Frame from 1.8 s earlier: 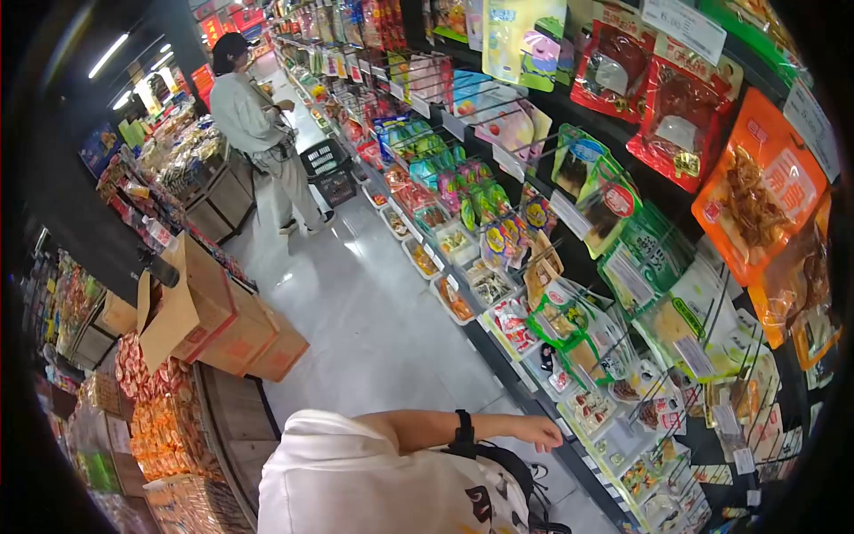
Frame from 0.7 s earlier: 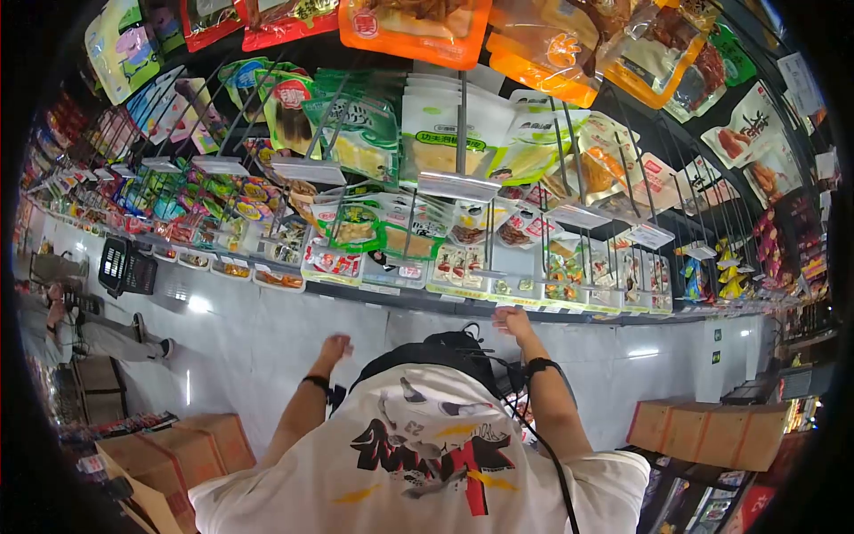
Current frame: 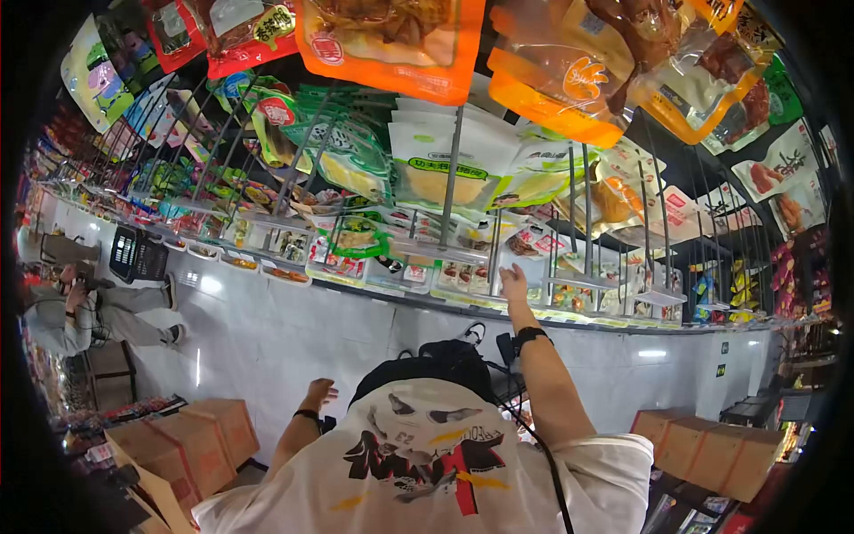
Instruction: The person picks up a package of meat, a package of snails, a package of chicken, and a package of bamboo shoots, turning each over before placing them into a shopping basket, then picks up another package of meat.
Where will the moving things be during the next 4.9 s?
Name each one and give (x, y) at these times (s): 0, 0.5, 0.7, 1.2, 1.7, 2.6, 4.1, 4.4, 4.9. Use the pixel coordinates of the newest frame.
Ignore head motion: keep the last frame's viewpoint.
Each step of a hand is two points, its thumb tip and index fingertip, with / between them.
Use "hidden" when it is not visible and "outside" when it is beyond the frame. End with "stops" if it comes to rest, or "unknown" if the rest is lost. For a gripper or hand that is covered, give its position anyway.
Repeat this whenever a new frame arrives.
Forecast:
white and yellow snail snack pouch: (476, 232) (479, 226) (483, 231) (478, 262) (483, 301) (496, 367) hidden (514, 424) (534, 415)
left hand: (334, 380)/(335, 379) (360, 355)/(362, 353) (363, 349)/(367, 344) (417, 432)/(429, 421) outside unknown
right hand: (499, 270)/(511, 263) (498, 235)/(511, 232) (496, 243)/(505, 237) (502, 277)/(507, 276) (489, 319)/(496, 316) (506, 369)/(509, 361) (514, 401)/(515, 401) (524, 420)/(526, 420) (520, 430)/(525, 431)

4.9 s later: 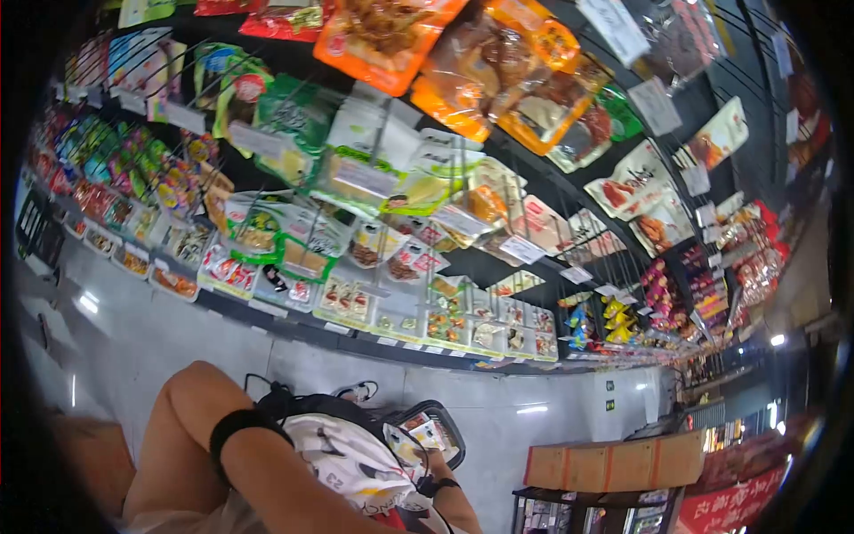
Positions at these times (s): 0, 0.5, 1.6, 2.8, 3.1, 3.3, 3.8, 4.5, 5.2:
white and yellow snail snack pouch: (424, 434) (428, 434) (381, 324) (330, 362) (321, 380) (317, 318) (289, 369) (321, 318) (411, 382)
left hand: outside outside (325, 364)/(328, 312) (310, 367)/(315, 340) (302, 367)/(308, 352) (296, 365)/(302, 342) (287, 368)/(296, 349) (294, 362)/(299, 346) (309, 375)/(315, 355)
right hand: (413, 449)/(418, 452) (405, 443)/(404, 440) (415, 349)/(406, 334) (349, 375)/(348, 352) (343, 382)/(337, 350) (338, 374)/(339, 357) (330, 380)/(322, 349) (339, 373)/(337, 357) (412, 404)/(412, 403)

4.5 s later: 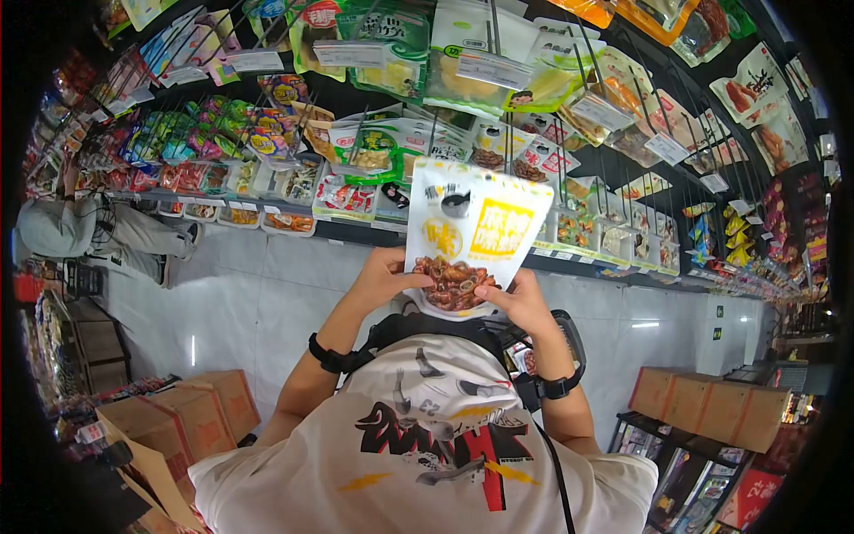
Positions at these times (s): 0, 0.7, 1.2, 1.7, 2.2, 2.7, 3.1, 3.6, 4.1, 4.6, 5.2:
white and yellow snail snack pouch: (471, 236) (547, 296) (558, 360) (565, 366) stops
cream and orange chicken packet: (615, 96) (615, 96) (615, 96) (615, 96) (615, 96) (615, 96) (612, 100) (619, 146) (628, 178) (592, 223) (517, 257)
left hand: (429, 284)/(434, 265) (444, 294)/(450, 272) (448, 295)/(451, 277) (455, 297)/(461, 278) (451, 292)/(457, 272) (443, 288)/(449, 266) (429, 297)/(434, 278) (440, 298)/(446, 279) (451, 304)/(457, 286) (454, 299)/(460, 281) (476, 287)/(488, 267)
right hand: (479, 291)/(477, 273) (545, 317)/(545, 315) (535, 368)/(531, 369) (558, 295)/(553, 291) (573, 255)/(567, 251) (616, 137)/(624, 128) (606, 117)/(615, 111) (634, 156)/(626, 146) (642, 188)/(634, 176) (612, 225)/(601, 216) (542, 254)/(528, 245)

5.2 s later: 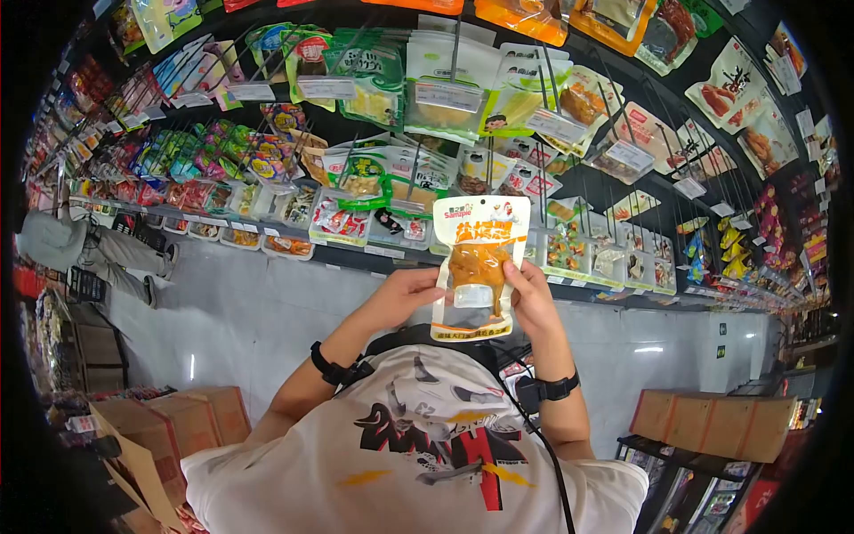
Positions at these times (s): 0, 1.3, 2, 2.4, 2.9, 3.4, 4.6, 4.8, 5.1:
cream and orange chicken packet: (479, 267) (536, 316) (559, 298) (574, 374) (542, 367) hidden hidden hidden hidden
green and white bamboo shoot packet: (522, 97) (522, 97) (522, 97) (522, 97) (522, 97) (522, 97) (521, 110) (524, 120) (528, 144)
left hand: (442, 296)/(456, 278) (405, 258)/(421, 254) (413, 261)/(426, 260) (434, 261)/(448, 263) (455, 263)/(465, 266) (517, 386)/(535, 386) (384, 257)/(386, 232) (397, 250)/(402, 228) (400, 251)/(409, 234)
right hand: (505, 265)/(494, 257) (561, 297)/(530, 284) (580, 297)/(572, 290) (587, 380)/(581, 380) (548, 371)/(544, 370) (563, 208)/(554, 211) (531, 134)/(530, 129) (538, 142)/(534, 137) (538, 174)/(537, 160)

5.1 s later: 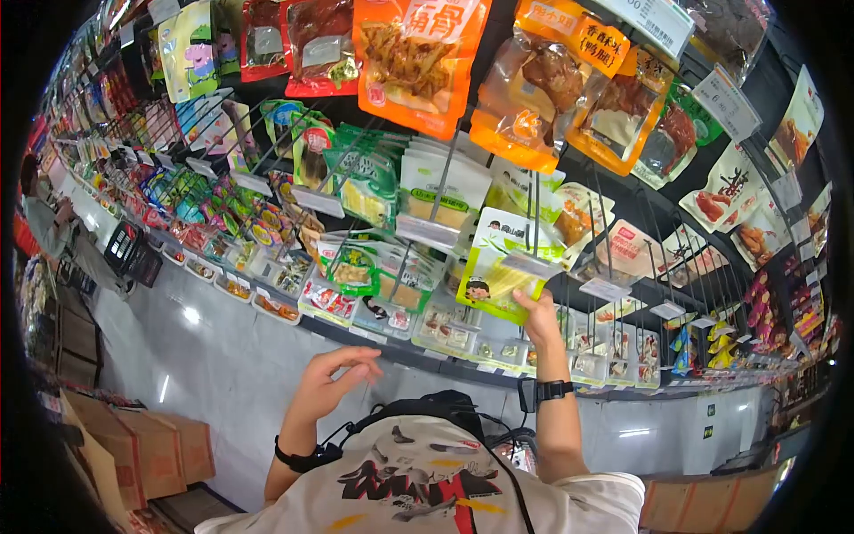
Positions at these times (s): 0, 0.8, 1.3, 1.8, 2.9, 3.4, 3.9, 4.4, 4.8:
green and white bamboo shoot packet: (507, 268) (430, 349) (383, 366) (394, 379) (411, 398) (406, 397) (402, 387) (407, 384) (410, 381)
left hand: (365, 370)/(375, 355) (390, 386)/(400, 361) (377, 385)/(382, 365) (385, 398)/(390, 380) (404, 412)/(410, 390) (400, 411)/(408, 387) (393, 405)/(400, 380) (395, 400)/(401, 381) (398, 395)/(403, 380)
right hand: (515, 295)/(517, 279) (453, 377)/(449, 363) (406, 387)/(405, 370) (414, 396)/(416, 377) (423, 405)/(430, 385) (417, 400)/(423, 382) (426, 395)/(423, 382) (429, 392)/(427, 382) (431, 390)/(430, 380)

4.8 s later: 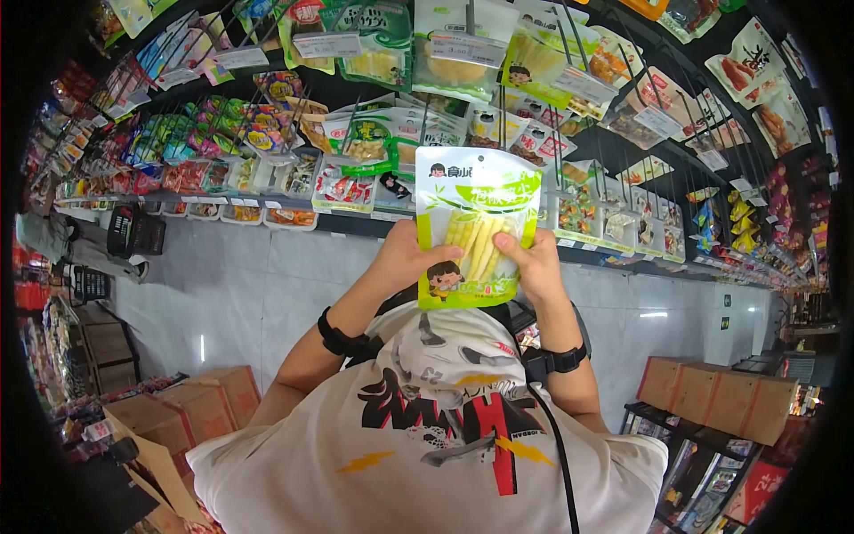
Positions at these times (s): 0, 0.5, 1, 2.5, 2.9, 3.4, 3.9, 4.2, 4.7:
green and white bamboo shoot packet: (475, 228) (463, 211) (460, 219) (471, 241) (467, 228) (469, 236) (474, 235) (500, 233) (598, 323)
left hand: (458, 253)/(459, 235) (448, 239)/(451, 224) (450, 246)/(452, 219) (457, 253)/(459, 227) (461, 255)/(457, 218) (464, 258)/(457, 222) (467, 262)/(463, 230) (466, 262)/(466, 225) (476, 256)/(485, 242)
right hand: (496, 241)/(490, 231) (480, 252)/(478, 237) (480, 249)/(477, 232) (492, 252)/(487, 245) (482, 254)/(480, 241) (482, 254)/(482, 236) (489, 263)/(485, 238) (513, 253)/(513, 230) (592, 343)/(589, 336)

